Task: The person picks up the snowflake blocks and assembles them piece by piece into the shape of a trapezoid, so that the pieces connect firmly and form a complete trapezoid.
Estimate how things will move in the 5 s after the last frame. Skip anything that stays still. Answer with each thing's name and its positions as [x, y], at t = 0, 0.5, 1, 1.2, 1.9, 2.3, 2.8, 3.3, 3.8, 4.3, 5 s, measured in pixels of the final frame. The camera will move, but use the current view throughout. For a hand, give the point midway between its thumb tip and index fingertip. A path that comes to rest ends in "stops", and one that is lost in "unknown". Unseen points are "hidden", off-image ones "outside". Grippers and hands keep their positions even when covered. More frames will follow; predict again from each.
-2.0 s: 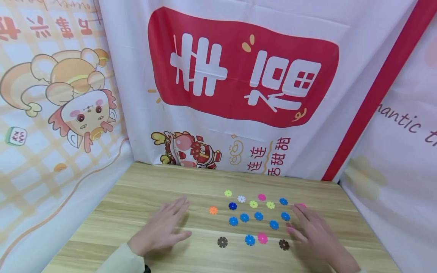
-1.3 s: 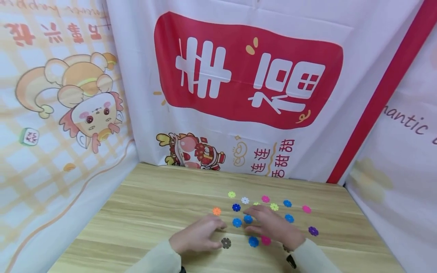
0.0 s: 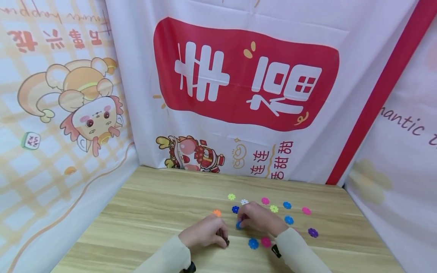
brown snowflake block: [227, 242] [230, 231] [233, 230] [234, 230] [233, 231] [231, 234] [234, 239] [232, 233] [221, 239] [212, 238] [214, 237]
blue snowflake block: [238, 225] [246, 221] [243, 224] [240, 226] [239, 227] [236, 230] [237, 234] [238, 228] [226, 231] [217, 230] [218, 228]
left hand: [224, 243] [225, 232] [228, 229] [229, 229] [230, 230] [228, 232] [230, 235] [235, 230] [222, 231] [212, 231] [214, 228]
right hand: [236, 224] [243, 222] [242, 224] [239, 226] [237, 227] [233, 229] [235, 232] [236, 228] [225, 219] [210, 211] [220, 214]

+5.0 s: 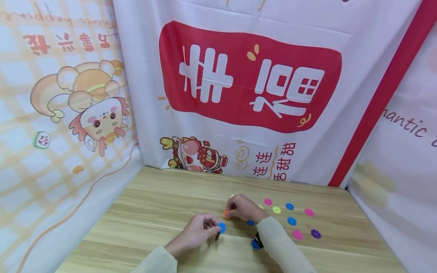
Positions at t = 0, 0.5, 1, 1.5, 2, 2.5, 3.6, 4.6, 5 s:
brown snowflake block: [217, 236] [224, 233] [229, 230] [231, 230] [235, 231] [235, 237] stops
blue snowflake block: [221, 227] [228, 224] [233, 222] [235, 221] [237, 222] [238, 227] stops
orange snowflake block: [226, 215] [237, 215] [243, 216] [243, 218] [244, 217] stops
left hand: [218, 227] [224, 224] [229, 221] [231, 220] [232, 221] [234, 226] [236, 226] unknown
right hand: [223, 214] [234, 214] [239, 216] [240, 218] [239, 216] [241, 221] [242, 222] [243, 215] [241, 219]

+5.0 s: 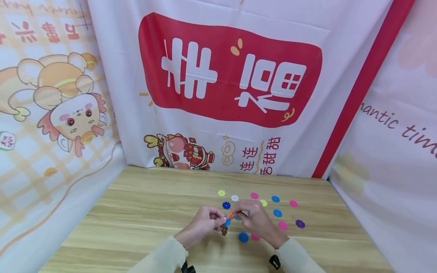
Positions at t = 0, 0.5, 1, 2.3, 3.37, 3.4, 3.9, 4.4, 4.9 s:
brown snowflake block: [224, 231] [221, 236] [218, 239] [218, 240] [220, 238] [220, 238] [224, 240] stops
blue snowflake block: [227, 222] [222, 228] [219, 231] [219, 233] [222, 227] [222, 226] [224, 233] [222, 233] [219, 235]
orange snowflake block: [231, 216] [227, 220] [223, 223] [225, 224] [229, 226] [228, 225] [229, 225] [226, 226] [222, 226]
blue snowflake block: [238, 218] [238, 218] [238, 218] [240, 218] [234, 222] [234, 221] [233, 220] [229, 220] [225, 219]
right hand: [228, 214] [226, 220] [229, 214] [234, 215] [230, 219] [230, 218] [228, 216] [226, 214] [223, 201]

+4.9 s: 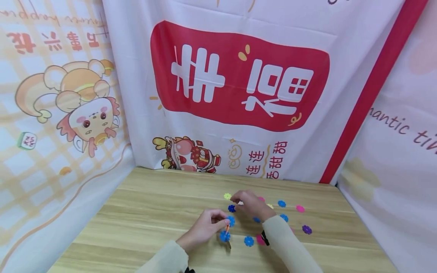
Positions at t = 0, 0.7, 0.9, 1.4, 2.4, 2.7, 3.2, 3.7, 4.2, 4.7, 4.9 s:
brown snowflake block: [229, 244] [227, 244] [227, 244] [229, 244] [231, 244] [232, 244] [232, 248] [230, 254] [227, 252] stops
blue snowflake block: [231, 221] [227, 221] [228, 220] [230, 219] [231, 219] [232, 219] [234, 223] [231, 232] [228, 224] stops
dark blue snowflake block: [231, 208] [234, 210] [235, 209] [237, 213] [238, 215] [237, 216] [236, 219] stops
blue snowflake block: [249, 241] [249, 241] [249, 241] [249, 241] [249, 241] [249, 241] [249, 241] [249, 241] [249, 241] [249, 241] [248, 231]
left hand: [227, 220] [223, 219] [223, 219] [226, 218] [227, 218] [228, 218] [231, 220] [235, 223] [232, 223] stops
right hand: [229, 204] [230, 209] [232, 208] [235, 212] [235, 216] [234, 216] [234, 220] [237, 223] [243, 237] [244, 236] [245, 227]

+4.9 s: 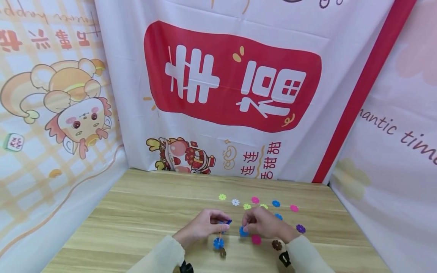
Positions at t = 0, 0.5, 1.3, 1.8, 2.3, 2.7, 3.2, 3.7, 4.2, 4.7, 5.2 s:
brown snowflake block: [223, 253] [225, 250] [228, 246] [234, 251] [235, 249] [233, 250] [231, 249] [232, 251] [234, 252] [237, 255] [241, 252]
blue snowflake block: [218, 243] [221, 242] [223, 239] [229, 245] [227, 245] [225, 246] [225, 246] [225, 247] [225, 249] [229, 251] [232, 249]
orange snowflake block: [221, 236] [223, 235] [225, 233] [229, 238] [225, 239] [223, 239] [222, 239] [223, 240] [222, 240] [226, 242] [228, 240]
blue snowflake block: [243, 231] [241, 215] [236, 215] [236, 219] [229, 217] [226, 217] [225, 218] [225, 217] [226, 217] stops
yellow snowflake block: [222, 197] [222, 197] [222, 197] [222, 197] [222, 197] [222, 197] [222, 197] [229, 204] [235, 208] [236, 213] [235, 212]
right hand: [240, 228] [239, 213] [235, 212] [234, 215] [228, 208] [222, 195] [218, 197] [227, 202] [235, 207] [236, 213] [234, 212]

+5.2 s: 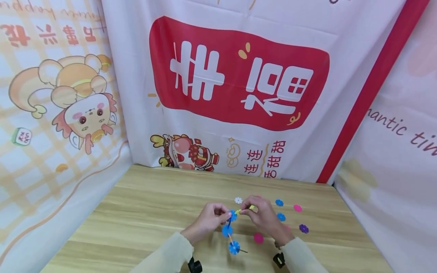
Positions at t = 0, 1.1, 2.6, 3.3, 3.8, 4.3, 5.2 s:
brown snowflake block: [243, 251] [234, 255] [230, 247] [230, 246] [236, 246] [244, 241] [253, 243]
blue snowflake block: [234, 247] [226, 251] [222, 244] [223, 242] [229, 243] [237, 240] [246, 245]
orange snowflake block: [231, 239] [223, 243] [220, 238] [222, 237] [226, 237] [232, 237] [240, 243]
blue snowflake block: [227, 231] [220, 235] [217, 231] [219, 230] [223, 232] [227, 232] [233, 240]
dark blue snowflake block: [229, 222] [222, 228] hidden hidden [226, 227] [228, 226] [230, 233]
blue snowflake block: [232, 215] [225, 218] [224, 215] [227, 216] [229, 215] [229, 220] [228, 226]
yellow snowflake block: [238, 212] [232, 216] [231, 215] [235, 216] [236, 214] [236, 216] [231, 220]
white snowflake block: [238, 199] [238, 199] [243, 205] [241, 212] [242, 210] [239, 208] [235, 213]
left hand: [228, 214] [229, 217] [228, 215] [231, 216] [234, 216] [235, 208] [231, 210]

